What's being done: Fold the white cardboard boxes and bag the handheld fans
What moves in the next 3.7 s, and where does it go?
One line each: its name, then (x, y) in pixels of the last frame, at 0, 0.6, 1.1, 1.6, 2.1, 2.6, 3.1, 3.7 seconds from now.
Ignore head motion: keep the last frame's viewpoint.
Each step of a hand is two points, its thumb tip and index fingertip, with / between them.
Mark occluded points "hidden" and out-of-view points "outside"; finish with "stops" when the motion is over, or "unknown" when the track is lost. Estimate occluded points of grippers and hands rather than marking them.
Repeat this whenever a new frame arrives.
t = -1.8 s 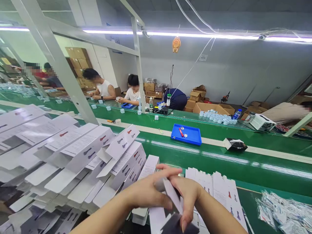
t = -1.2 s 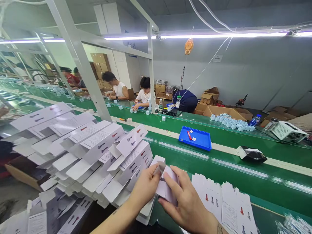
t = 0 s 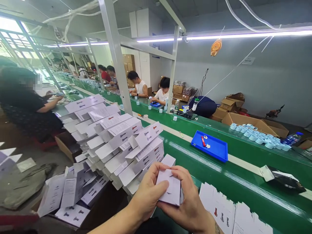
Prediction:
white cardboard box: (169, 187) (166, 190) (164, 191) (164, 189) (164, 185) (165, 184) (169, 179) (203, 169)
left hand: (171, 184)/(165, 172) (171, 182)/(164, 170) (170, 182)/(160, 170) (170, 182)/(162, 165) (168, 181)/(161, 161) (166, 177)/(161, 158) unknown
right hand: (161, 200)/(171, 174) (157, 207)/(169, 172) (156, 212)/(167, 174) (155, 208)/(168, 170) (155, 203)/(169, 167) (158, 200)/(175, 165) (158, 212)/(165, 181) (202, 176)/(210, 164)

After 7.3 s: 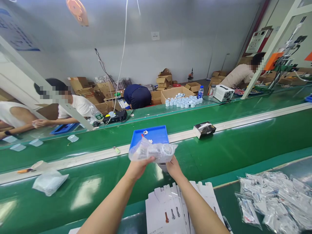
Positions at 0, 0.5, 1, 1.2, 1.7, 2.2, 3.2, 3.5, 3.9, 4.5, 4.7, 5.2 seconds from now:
white cardboard box: (163, 166) (171, 168) (177, 165) (173, 171) (173, 177) (162, 165) (154, 188) stops
white cardboard box: (166, 211) (166, 211) (166, 211) (166, 211) (166, 211) (166, 211) outside outside outside outside hidden hidden
handheld fan in plastic bag: (153, 151) (166, 155) (169, 153) (170, 147) (168, 166) (165, 172) (156, 169) hidden hidden hidden hidden hidden
left hand: (153, 156)/(151, 149) (162, 159)/(162, 157) (166, 157)/(166, 154) (166, 151)/(166, 145) (164, 169)/(170, 163) (160, 174)/(166, 175) outside/(156, 232) outside unknown
right hand: (164, 157)/(163, 151) (171, 158)/(170, 149) (178, 153)/(174, 150) (177, 154)/(172, 155) (171, 156)/(166, 156) (170, 157)/(165, 154) outside/(167, 199) outside/(162, 223) outside unknown

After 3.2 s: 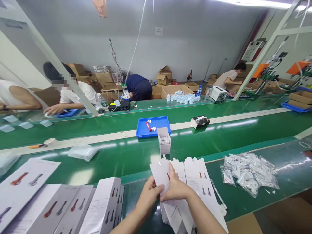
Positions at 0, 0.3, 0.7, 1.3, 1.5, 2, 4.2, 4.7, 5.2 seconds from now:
white cardboard box: (163, 182) (161, 195) (154, 213) (141, 233) outside outside hidden outside outside
left hand: (166, 187)/(165, 177) (151, 206)/(155, 186) (136, 228)/(143, 198) (102, 233)/(123, 192) outside/(117, 217) (104, 223)/(105, 225) outside unknown
right hand: (160, 205)/(171, 164) outside/(172, 168) outside/(171, 177) outside/(150, 201) outside/(135, 214) outside/(131, 201) unknown

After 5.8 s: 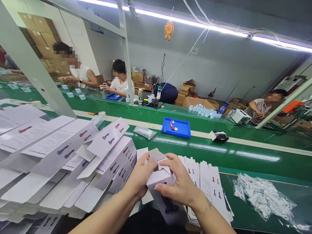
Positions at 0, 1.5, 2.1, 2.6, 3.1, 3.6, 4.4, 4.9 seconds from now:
white cardboard box: (163, 185) (194, 177) (192, 176) (194, 175) (192, 169) (198, 135) (186, 132) (188, 133)
handheld fan in plastic bag: (145, 133) (145, 133) (145, 133) (145, 133) (145, 133) (145, 133) (166, 123) (186, 139)
left hand: (162, 162)/(160, 157) (180, 176)/(172, 149) (181, 178)/(174, 161) (181, 178)/(180, 159) (173, 153)/(177, 160) (185, 144)/(180, 133) (169, 120)/(165, 120) (185, 136)/(190, 138)
right hand: (157, 189)/(159, 164) (171, 194)/(184, 168) (169, 199)/(183, 166) (172, 197)/(185, 164) (173, 204)/(182, 167) (191, 145)/(197, 136) (182, 147)/(183, 136) (180, 147)/(182, 137)

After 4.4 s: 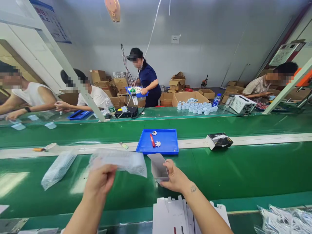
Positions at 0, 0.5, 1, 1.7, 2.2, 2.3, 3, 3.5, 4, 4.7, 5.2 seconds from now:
white cardboard box: (159, 168) (160, 174) (170, 179) (178, 186) stops
white cardboard box: (171, 220) (171, 220) (171, 220) (171, 220) outside outside hidden hidden hidden hidden hidden
handheld fan in plastic bag: (118, 162) (158, 195) (173, 178) (172, 168) hidden hidden hidden hidden hidden hidden hidden
left hand: (124, 154)/(121, 153) (150, 189)/(160, 193) (166, 190)/(174, 179) outside outside outside unknown
right hand: (164, 184)/(163, 166) (160, 188)/(161, 169) (168, 185)/(170, 168) (186, 200)/(189, 192) (183, 233)/(188, 226) outside/(192, 233) unknown

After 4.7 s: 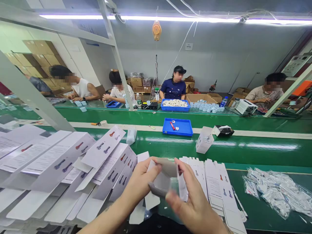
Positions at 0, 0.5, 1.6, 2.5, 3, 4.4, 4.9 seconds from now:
white cardboard box: (167, 179) (168, 186) (163, 180) (169, 188) (173, 172) (187, 139) (187, 144)
handheld fan in plastic bag: (131, 136) (131, 136) (131, 136) (131, 136) (131, 136) hidden (171, 123)
left hand: (164, 165)/(163, 169) (162, 196)/(161, 168) (160, 168)/(160, 159) (172, 181)/(166, 169) (161, 151)/(166, 152) unknown
right hand: (168, 198)/(177, 161) (172, 177)/(178, 163) (155, 195)/(163, 167) (163, 209)/(175, 168) (172, 190)/(176, 166) (192, 144)/(188, 139) (190, 147)/(187, 141)

